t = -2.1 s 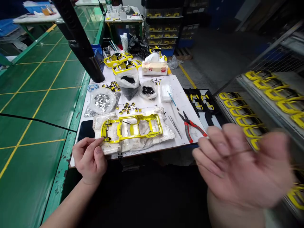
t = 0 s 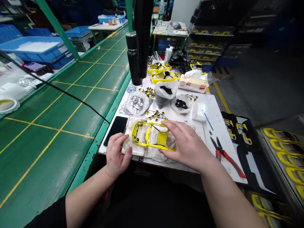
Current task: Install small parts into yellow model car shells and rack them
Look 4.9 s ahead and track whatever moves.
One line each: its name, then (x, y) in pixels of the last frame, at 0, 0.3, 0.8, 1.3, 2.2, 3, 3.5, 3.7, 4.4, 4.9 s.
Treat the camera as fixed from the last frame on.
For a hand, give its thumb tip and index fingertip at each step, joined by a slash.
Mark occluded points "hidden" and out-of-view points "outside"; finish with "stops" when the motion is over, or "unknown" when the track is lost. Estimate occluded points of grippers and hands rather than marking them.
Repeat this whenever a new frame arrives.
yellow model car shell: (154, 136) (177, 153) (214, 211) (223, 221) (217, 224) (224, 226) (219, 226) (220, 227) outside outside
red-handled pliers: (222, 154) (222, 154) (222, 154) (222, 154) (233, 192) (223, 195) (217, 194) (214, 192) (211, 189) (220, 195)
left hand: (129, 146)/(129, 136) (142, 172)/(143, 156) (209, 193)/(214, 181) (216, 194)/(220, 190) (208, 191)/(211, 168) (240, 222)/(212, 175) (234, 214)/(209, 178) (236, 214)/(210, 178) (245, 223)/(197, 156) outside/(209, 180)
right hand: (163, 148)/(162, 122) (179, 186)/(203, 139) (254, 199)/(255, 184) (217, 166)/(236, 157) (235, 204)/(231, 189) (223, 205)/(216, 191) (218, 204)/(213, 185) (215, 205)/(211, 186) (208, 201)/(207, 185) (220, 205)/(217, 201)

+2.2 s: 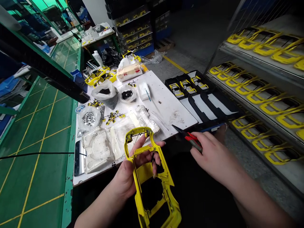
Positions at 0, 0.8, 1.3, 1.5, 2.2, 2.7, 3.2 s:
yellow model car shell: (150, 177) (158, 174) (159, 176) (159, 177) (155, 181) (157, 183) (161, 182)
red-handled pliers: (190, 137) (168, 148) (167, 150) (165, 150) (162, 149) (167, 150) (170, 146)
left hand: (126, 160)/(148, 136) (154, 165)/(153, 140) (156, 161)/(153, 144) (157, 160)/(153, 144) (154, 164)/(139, 132) (157, 171)/(152, 145) (166, 163)/(152, 138)
right hand: (195, 145)/(190, 136) (172, 155)/(165, 149) (170, 157)/(165, 145) (170, 159)/(165, 146) (164, 160)/(160, 149) (171, 157)/(169, 155) (179, 156)/(175, 150)

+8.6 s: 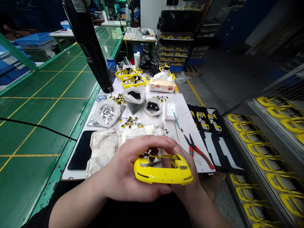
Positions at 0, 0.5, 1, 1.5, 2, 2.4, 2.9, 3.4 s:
yellow model car shell: (162, 166) (164, 170) (171, 177) (175, 180) (172, 178) (169, 174) (163, 179) (160, 176)
left hand: (180, 208)/(180, 148) (185, 207)/(181, 159) (185, 196)/(188, 167) (187, 197)/(195, 170) (182, 195)/(191, 170) (186, 200)/(185, 165) outside/(178, 171) outside/(180, 169)
right hand: (158, 156)/(157, 136) (193, 172)/(182, 166) (185, 177)/(187, 182) (191, 175)/(193, 186) (190, 170)/(190, 185) (203, 195)/(184, 167) (180, 210)/(174, 164) (178, 203)/(172, 163)

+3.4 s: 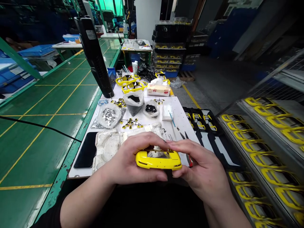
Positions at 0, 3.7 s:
yellow model car shell: (158, 157) outside
left hand: (173, 192)/(173, 149) outside
right hand: (172, 175)/(168, 149) outside

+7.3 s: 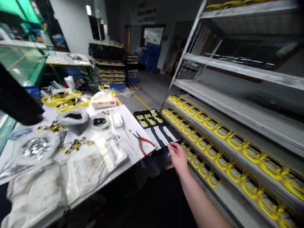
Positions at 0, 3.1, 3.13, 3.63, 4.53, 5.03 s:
yellow model car shell: (142, 120) (144, 123) (145, 122) (145, 134) (148, 213) (106, 208)
right hand: (165, 142)/(166, 141) (142, 120)/(143, 119) (142, 119)/(144, 117) unknown

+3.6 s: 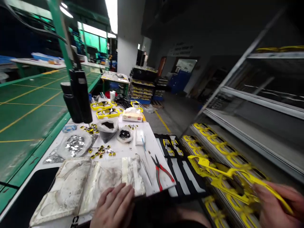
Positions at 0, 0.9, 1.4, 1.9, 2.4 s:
yellow model car shell: (164, 160) outside outside outside outside

